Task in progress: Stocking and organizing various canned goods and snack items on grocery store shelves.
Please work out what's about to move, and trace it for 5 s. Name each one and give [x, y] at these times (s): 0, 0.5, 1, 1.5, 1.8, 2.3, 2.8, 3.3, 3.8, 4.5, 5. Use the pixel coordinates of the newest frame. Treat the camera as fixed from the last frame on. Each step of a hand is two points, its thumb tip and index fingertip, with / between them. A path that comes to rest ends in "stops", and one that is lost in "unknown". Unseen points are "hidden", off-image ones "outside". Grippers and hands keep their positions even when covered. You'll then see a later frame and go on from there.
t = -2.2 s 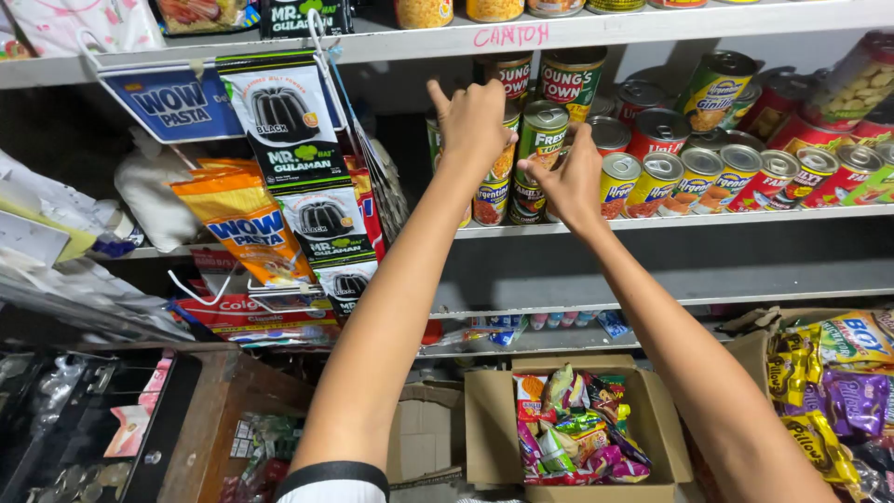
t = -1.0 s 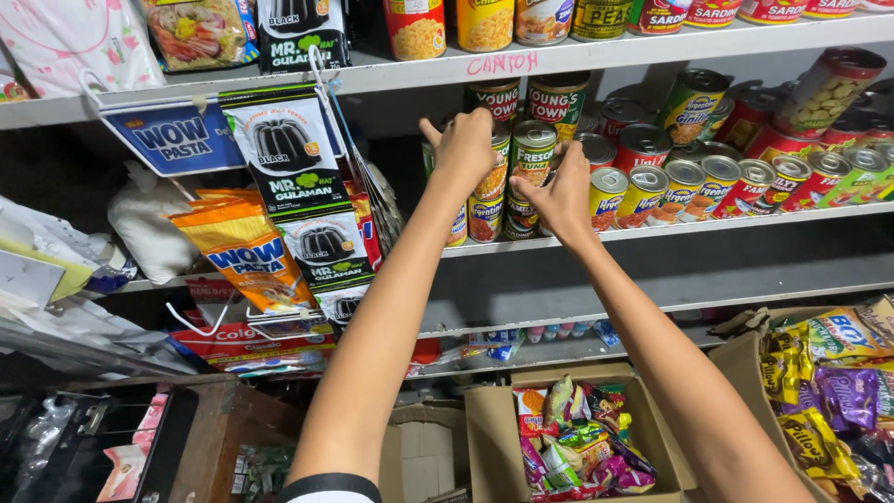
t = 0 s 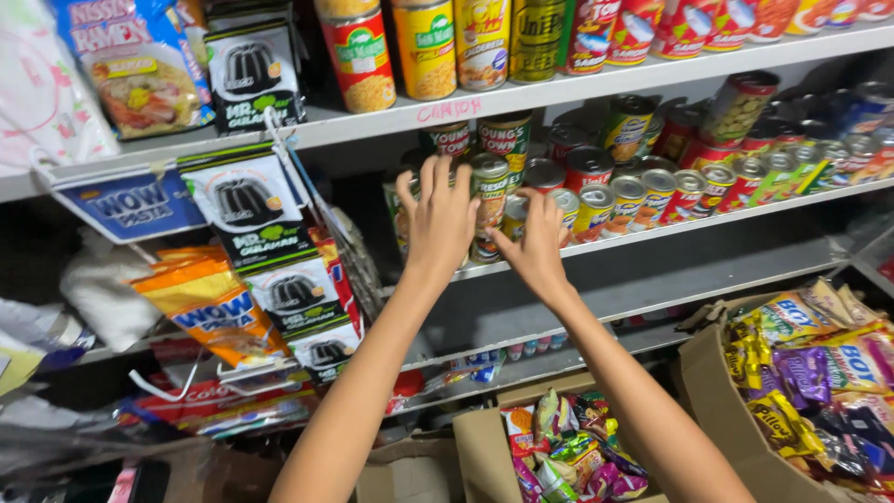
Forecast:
left hand: [477, 203]/[465, 170] [571, 314]/[576, 291] outside outside outside unknown
right hand: [488, 232]/[520, 191] [607, 307]/[614, 298] outside outside outside unknown

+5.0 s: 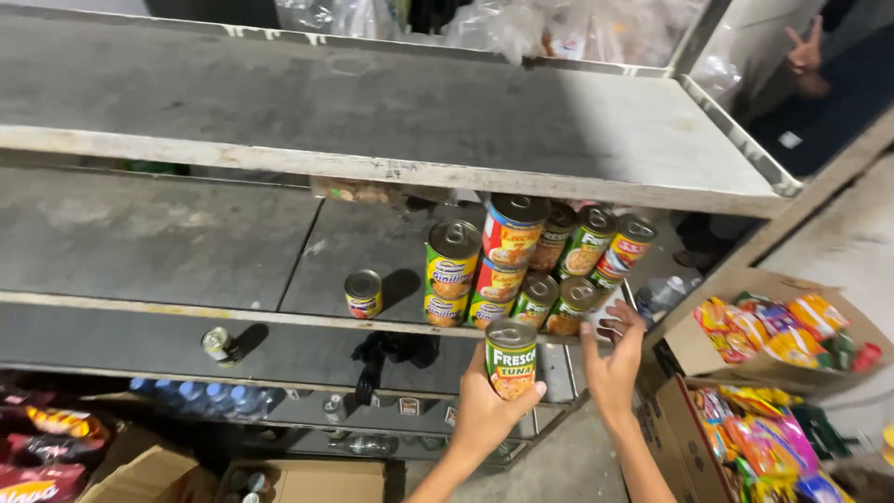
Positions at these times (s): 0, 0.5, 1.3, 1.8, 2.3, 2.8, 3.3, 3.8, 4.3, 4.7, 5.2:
green Fresca tuna can: [511, 359] [485, 379] [354, 502] outside outside outside hidden hidden hidden hidden hidden
green Fresca tuna can: [570, 306] [586, 315] [456, 409] outside outside outside outside outside hidden hidden hidden
left hand: [543, 386]/[518, 349] [520, 390]/[494, 367] outside/[344, 498] outside outside unknown
right hand: [581, 328]/[607, 306] [568, 325]/[593, 312] [502, 338]/[501, 317] unknown

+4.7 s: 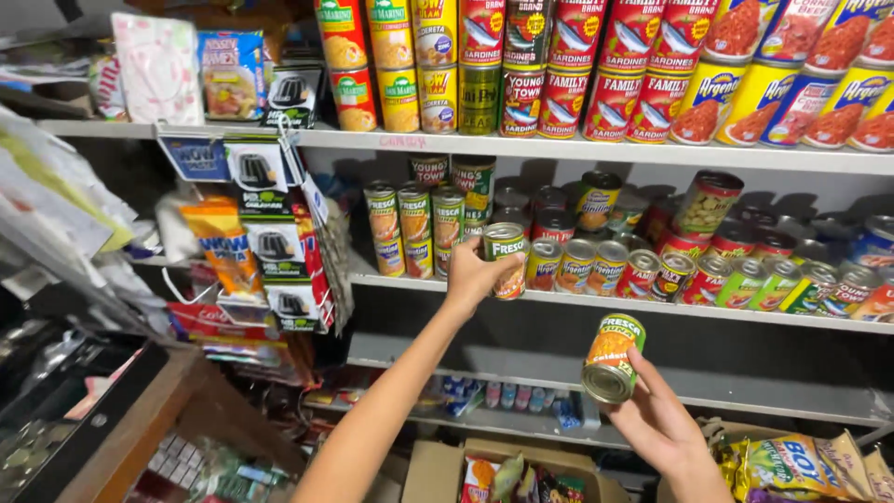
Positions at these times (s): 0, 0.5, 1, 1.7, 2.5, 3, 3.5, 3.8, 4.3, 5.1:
green Fresca tuna can: [506, 260] [508, 213] [503, 217] [493, 224] [529, 228] [529, 232] [531, 234] [532, 234] [533, 235] [520, 234]
green Fresca tuna can: [613, 358] [617, 327] [585, 299] [566, 253] [578, 218] [560, 218] [556, 219] [558, 220] [559, 223] [548, 234]
left hand: [520, 258]/[508, 244] [522, 218]/[502, 198] [513, 226]/[496, 197] [498, 219]/[490, 201] [540, 232]/[527, 207] [536, 237]/[529, 211] [528, 222]/[530, 217] [534, 231]/[529, 218] [536, 232]/[529, 217] [541, 251]/[533, 199]
right hand: [637, 353]/[607, 354] [634, 337]/[617, 339] [592, 311]/[583, 308] [569, 267]/[568, 260] [564, 241]/[589, 221] [545, 243]/[580, 218] [539, 246]/[579, 217] [544, 249]/[575, 214] [541, 252]/[581, 229] [550, 279]/[598, 241]

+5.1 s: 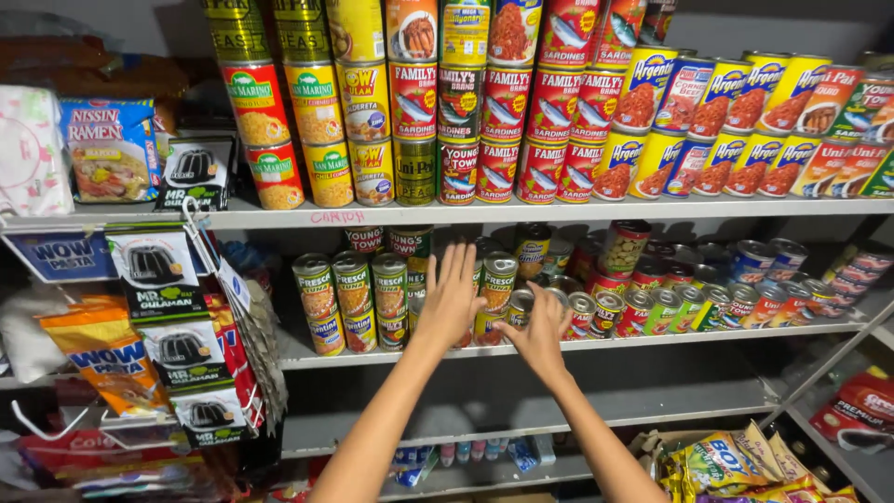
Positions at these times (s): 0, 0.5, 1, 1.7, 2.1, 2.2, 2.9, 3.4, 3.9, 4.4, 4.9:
left hand: [485, 303]/[471, 252] [528, 446]/[530, 424] outside outside unknown
right hand: [494, 326]/[533, 284] [573, 422]/[587, 392] outside unknown

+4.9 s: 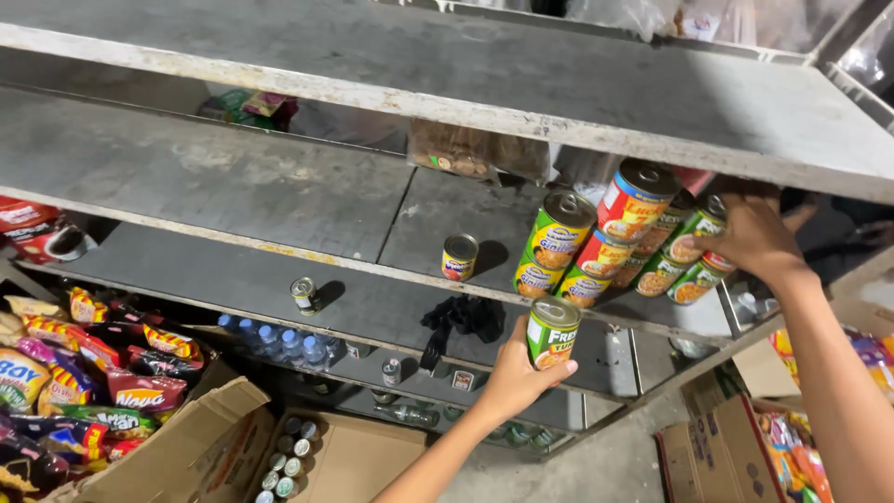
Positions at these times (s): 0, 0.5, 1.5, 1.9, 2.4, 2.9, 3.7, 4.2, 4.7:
green Fresca tuna can: [552, 335] [528, 362] outside outside outside outside hidden hidden hidden
green Fresca tuna can: [697, 231] [740, 330] [236, 474] outside hidden hidden outside hidden hidden
left hand: [575, 362]/[553, 326] [548, 375]/[538, 349] outside outside outside outside unknown
right hand: [687, 244]/[723, 195] [734, 333]/[755, 293] [260, 462]/[242, 447] outside unknown

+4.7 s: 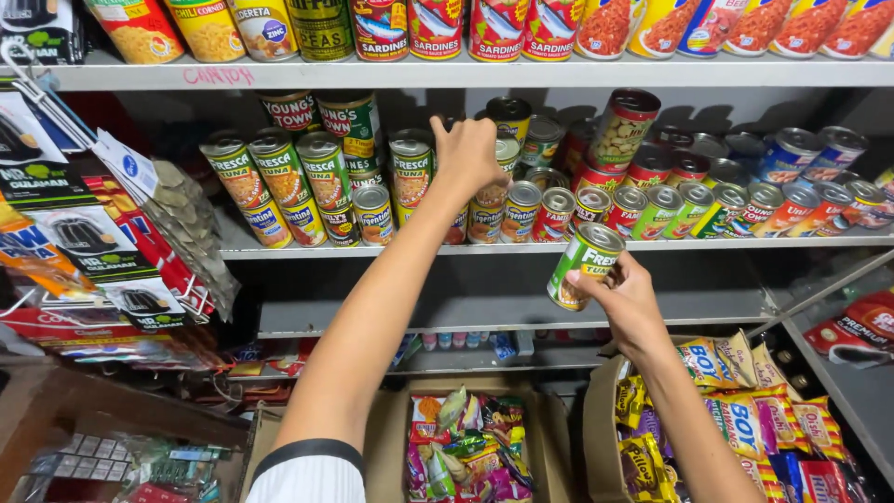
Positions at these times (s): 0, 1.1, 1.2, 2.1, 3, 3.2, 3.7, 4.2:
green Fresca tuna can: [584, 265] [549, 161] [541, 159] [528, 164] [527, 176] stops
left hand: [507, 187]/[486, 146] [508, 190]/[484, 148] [506, 190]/[484, 147] [497, 186]/[484, 155] [509, 187]/[506, 130] [528, 265]/[532, 200] [510, 439]/[521, 408] outside
right hand: [571, 277]/[581, 250] [534, 171]/[559, 142] [527, 173]/[553, 143] [513, 185]/[543, 147] [516, 205]/[563, 160] [539, 272]/[575, 227] [624, 468]/[628, 448] outside

